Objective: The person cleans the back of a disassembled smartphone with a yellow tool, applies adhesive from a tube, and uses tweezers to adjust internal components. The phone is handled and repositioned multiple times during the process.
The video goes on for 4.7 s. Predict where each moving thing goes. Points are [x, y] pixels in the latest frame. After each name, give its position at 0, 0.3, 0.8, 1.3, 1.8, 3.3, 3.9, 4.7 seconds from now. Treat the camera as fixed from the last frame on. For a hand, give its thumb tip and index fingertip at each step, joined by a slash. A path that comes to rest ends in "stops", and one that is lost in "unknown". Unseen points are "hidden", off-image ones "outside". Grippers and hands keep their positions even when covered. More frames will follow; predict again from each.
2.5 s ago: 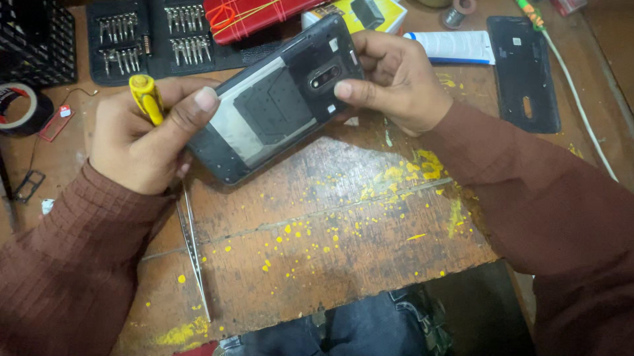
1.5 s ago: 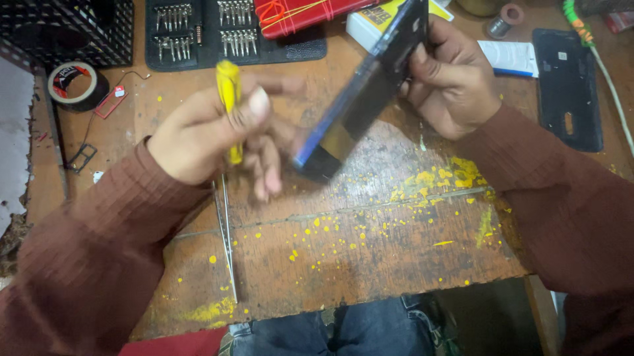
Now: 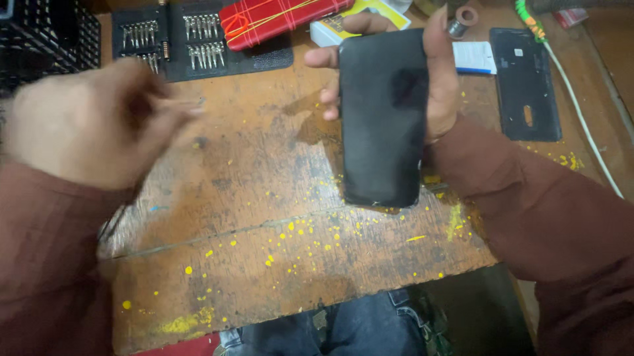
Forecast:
black smartphone: [383, 119] [366, 129] [349, 162] [351, 173] [359, 170] [406, 154] [420, 166] [356, 109]
left hand: [200, 110]/[162, 101] [322, 119]/[324, 110] [297, 131]/[315, 130] [301, 142]/[324, 128] [314, 154]/[331, 146] [374, 249]/[386, 167] [360, 236]/[393, 177] [312, 146]/[325, 109]
right hand: [449, 15]/[356, 34] [420, 24]/[351, 45] [354, 100]/[335, 81] [350, 110]/[328, 87] [357, 101]/[335, 82] [461, 37]/[415, 96] [451, 39]/[410, 109] [432, 94]/[344, 46]

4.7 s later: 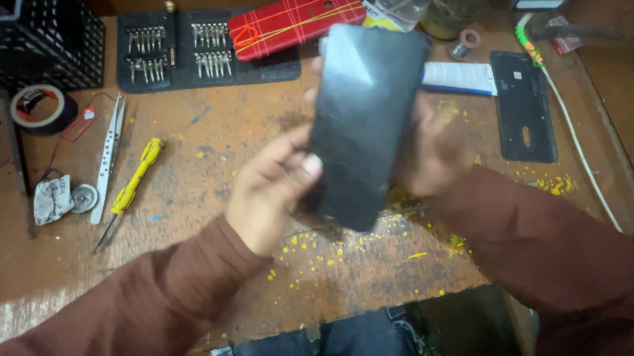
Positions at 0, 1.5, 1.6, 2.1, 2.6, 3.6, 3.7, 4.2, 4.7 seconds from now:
black smartphone: [365, 127] [376, 143] [382, 147] [381, 159] [369, 178] [359, 189] [357, 188] [331, 208] [319, 237]
blue and white T-7000 glue tube: [456, 77] [456, 77] [456, 77] [456, 77] [456, 77] [456, 77] [456, 77] [456, 77] [477, 81]
small white glue cap: [400, 73] [400, 73] [400, 73] [400, 73] [400, 73] [400, 73] [400, 73] [400, 73] [339, 58]
left hand: [318, 161]/[332, 124] [326, 157]/[342, 152] [331, 161]/[344, 156] [314, 131]/[300, 126] [36, 77]/[21, 76] [131, 112]/[101, 109] [122, 108]/[95, 107] [265, 94]/[248, 71] [436, 79]/[437, 78]
right hand: [445, 119]/[356, 65] [376, 194]/[354, 94] [379, 193]/[354, 103] [373, 171]/[349, 94] [357, 180]/[320, 122] [351, 195]/[314, 129] [347, 195]/[311, 127] [315, 243]/[293, 141] [319, 276]/[296, 195]

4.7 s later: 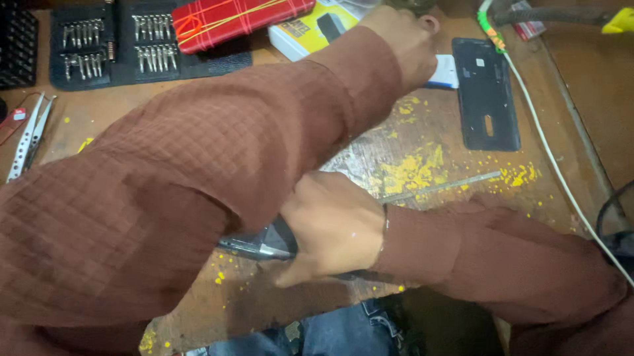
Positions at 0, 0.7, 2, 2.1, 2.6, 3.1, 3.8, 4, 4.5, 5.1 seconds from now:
black smartphone: [277, 237] [277, 208] [291, 216] [291, 216] [291, 216] [291, 216] [285, 208] [284, 196] [308, 194] [313, 191]
blue and white T-7000 glue tube: [441, 71] [96, 108] [169, 153] [154, 153] [144, 136] [102, 164] stops
small white glue cap: [280, 48] [73, 7] [298, 103] [294, 108] [276, 129] [220, 133] [221, 140] [205, 126] [221, 143] [242, 146]
left hand: [402, 70]/[404, 69] [78, 104]/[93, 78] [197, 177]/[197, 130] [188, 153]/[167, 105] [208, 156]/[171, 92] [224, 147]/[217, 127] [230, 146]/[217, 135] [218, 135]/[198, 116] [223, 168]/[208, 135] [241, 165]/[236, 139]
right hand: [279, 278]/[254, 195] [276, 257]/[251, 159] [298, 103]/[305, 91] [300, 110]/[300, 98] [287, 136]/[286, 121] [272, 259]/[278, 152] [290, 259]/[270, 160] [291, 244]/[282, 149] [283, 210]/[277, 135] [289, 191]/[276, 142]

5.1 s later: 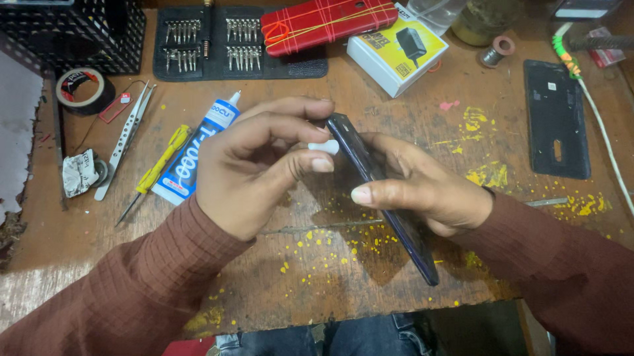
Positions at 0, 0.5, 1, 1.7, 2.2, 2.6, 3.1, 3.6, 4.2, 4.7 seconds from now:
black smartphone: [381, 198] [379, 199] [375, 202] [377, 204] [378, 206] [369, 208] [368, 222] [373, 220] [374, 198] [369, 198]
small white glue cap: [324, 147] [331, 157] [322, 166] [318, 174] [322, 178] [317, 196] [324, 206] [333, 197] [331, 190] [328, 182]
left hand: [322, 165]/[322, 141] [330, 176]/[328, 150] [329, 183]/[322, 157] [335, 193]/[329, 167] [339, 199]/[333, 167] [326, 217]/[326, 107] [329, 225]/[345, 137] [336, 220]/[344, 116] [336, 199]/[336, 169] [343, 188]/[308, 181]
right hand: [362, 195]/[340, 147] [360, 195]/[338, 148] [351, 202]/[330, 151] [349, 209]/[329, 165] [348, 215]/[327, 163] [342, 235]/[321, 161] [349, 245]/[316, 171] [355, 232]/[318, 166] [355, 215]/[337, 146] [349, 216]/[339, 139]

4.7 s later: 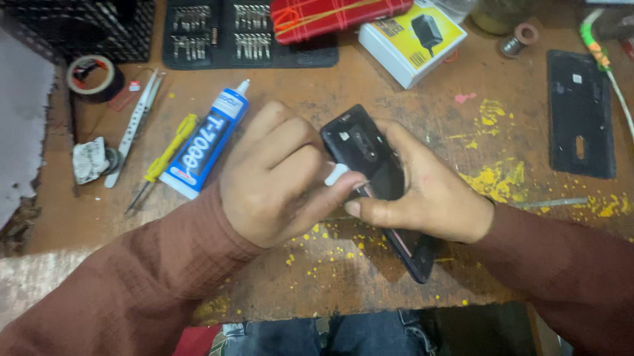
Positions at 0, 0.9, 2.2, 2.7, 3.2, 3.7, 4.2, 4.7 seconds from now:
black smartphone: [378, 192] [394, 184] [410, 200] [406, 201] [410, 205] [415, 201] stops
small white glue cap: [336, 175] [313, 127] [284, 119] stops
left hand: [352, 181]/[315, 173] [305, 136]/[313, 122] [167, 71]/[178, 27] [172, 65]/[188, 19] [172, 68]/[194, 32] [157, 78]/[164, 53] [168, 87]/[195, 56] [137, 93]/[159, 59]
right hand: [357, 210]/[349, 131] [372, 184]/[364, 127] [389, 217]/[378, 147] [387, 220]/[375, 147] [390, 223]/[380, 150] [395, 225]/[383, 152] stops

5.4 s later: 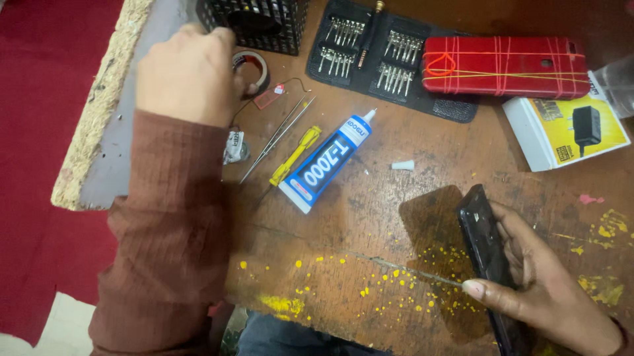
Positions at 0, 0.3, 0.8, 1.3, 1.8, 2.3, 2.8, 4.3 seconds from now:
metal tweezers: [277, 136] [277, 136] [277, 136] [278, 141] [286, 142] [281, 143] [270, 140] [200, 29]
black tape roll: [249, 72] [281, 92] stops
left hand: [238, 79]/[221, 61] [230, 50]/[238, 39] [217, 60]/[220, 53] [285, 149]/[262, 131] [276, 130]/[273, 126] [294, 139]/[271, 125] [270, 137]/[260, 129] [276, 51]/[278, 30]
right hand: [470, 285]/[476, 207] [468, 283]/[472, 205] [469, 277]/[475, 202] [466, 271]/[475, 200] [467, 272]/[475, 200] [463, 282]/[470, 202] stops

